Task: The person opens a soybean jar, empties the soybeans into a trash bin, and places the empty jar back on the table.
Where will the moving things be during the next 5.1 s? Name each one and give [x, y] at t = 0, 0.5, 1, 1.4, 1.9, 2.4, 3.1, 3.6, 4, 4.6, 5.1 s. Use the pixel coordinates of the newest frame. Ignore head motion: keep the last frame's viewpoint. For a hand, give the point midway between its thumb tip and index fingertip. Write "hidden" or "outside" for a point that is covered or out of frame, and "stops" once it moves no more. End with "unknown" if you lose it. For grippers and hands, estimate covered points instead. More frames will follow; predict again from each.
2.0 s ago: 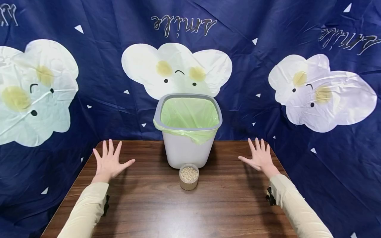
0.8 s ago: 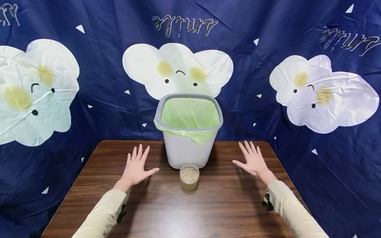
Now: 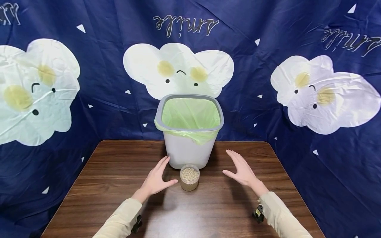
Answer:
clear plastic soybean jar: [189, 179] [189, 179] [189, 179] [189, 179] [190, 178] [190, 177] [188, 177] [190, 170] [189, 164] [190, 159] [190, 158]
round translucent plastic lid: [190, 174] [190, 174] [190, 174] [190, 174] [190, 174] [190, 174] [188, 173] [190, 166] [189, 160] [190, 154] [190, 154]
left hand: [168, 169] [175, 174] [176, 174] [179, 174] [181, 175] [183, 175] [183, 176] [184, 169] [184, 162] [185, 156] [186, 155]
right hand: [220, 162] [208, 168] [202, 173] [197, 177] [190, 179] [187, 178] [186, 177] [188, 170] [189, 164] [188, 158] [186, 157]

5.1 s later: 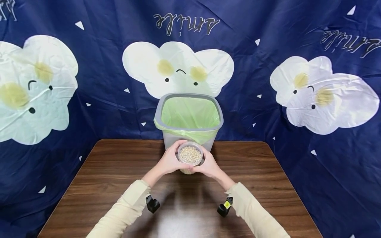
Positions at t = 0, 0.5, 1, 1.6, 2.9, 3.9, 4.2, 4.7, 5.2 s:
clear plastic soybean jar: [190, 158] [189, 158] [189, 160] [190, 154] [192, 168] [193, 159] [193, 159] [194, 166] [193, 167]
round translucent plastic lid: [190, 153] [189, 154] [189, 156] [190, 150] [192, 163] [193, 156] [193, 156] [194, 161] [194, 161]
right hand: [185, 157] [186, 157] [185, 159] [186, 152] [187, 166] [189, 158] [189, 158] [189, 163] [189, 165]

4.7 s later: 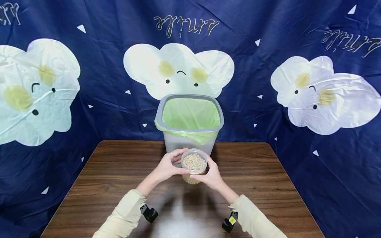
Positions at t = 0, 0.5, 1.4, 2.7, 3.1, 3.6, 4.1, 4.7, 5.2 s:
clear plastic soybean jar: [194, 167] [193, 168] [196, 165] [195, 167] [196, 167] [200, 166] [205, 166] [210, 167] [212, 168]
round translucent plastic lid: [195, 161] [194, 162] [197, 160] [195, 161] [193, 157] [183, 154] [165, 156] [147, 165] [148, 175]
left hand: [183, 160] [187, 162] [186, 158] [192, 159] [188, 157] [179, 153] [161, 156] [142, 164] [142, 174]
right hand: [189, 164] [189, 165] [192, 163] [190, 164] [191, 164] [194, 163] [200, 163] [205, 164] [206, 165]

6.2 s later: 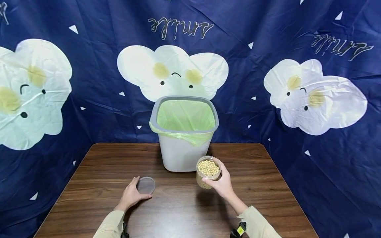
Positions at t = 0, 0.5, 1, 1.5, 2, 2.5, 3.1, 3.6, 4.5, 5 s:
clear plastic soybean jar: [208, 172] [209, 172] [211, 170] [212, 170] [214, 168] [224, 155] [236, 129] [231, 117] [222, 110] [219, 110]
left hand: [139, 187] [135, 184] [130, 156] [144, 127] [153, 123] stops
right hand: [203, 169] [204, 169] [207, 168] [207, 168] [210, 165] [221, 152] [231, 125] [226, 113] [216, 109] [215, 109]

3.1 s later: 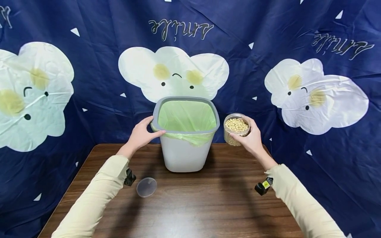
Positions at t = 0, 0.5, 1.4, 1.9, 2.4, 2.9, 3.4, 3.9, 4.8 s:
clear plastic soybean jar: [236, 129] [232, 117] [222, 110] [220, 110] [220, 110] [219, 109] [218, 109] [218, 108] [215, 108]
right hand: [232, 125] [227, 113] [216, 110] [215, 110] [215, 109] [214, 108] [213, 108] [213, 107] [210, 108]

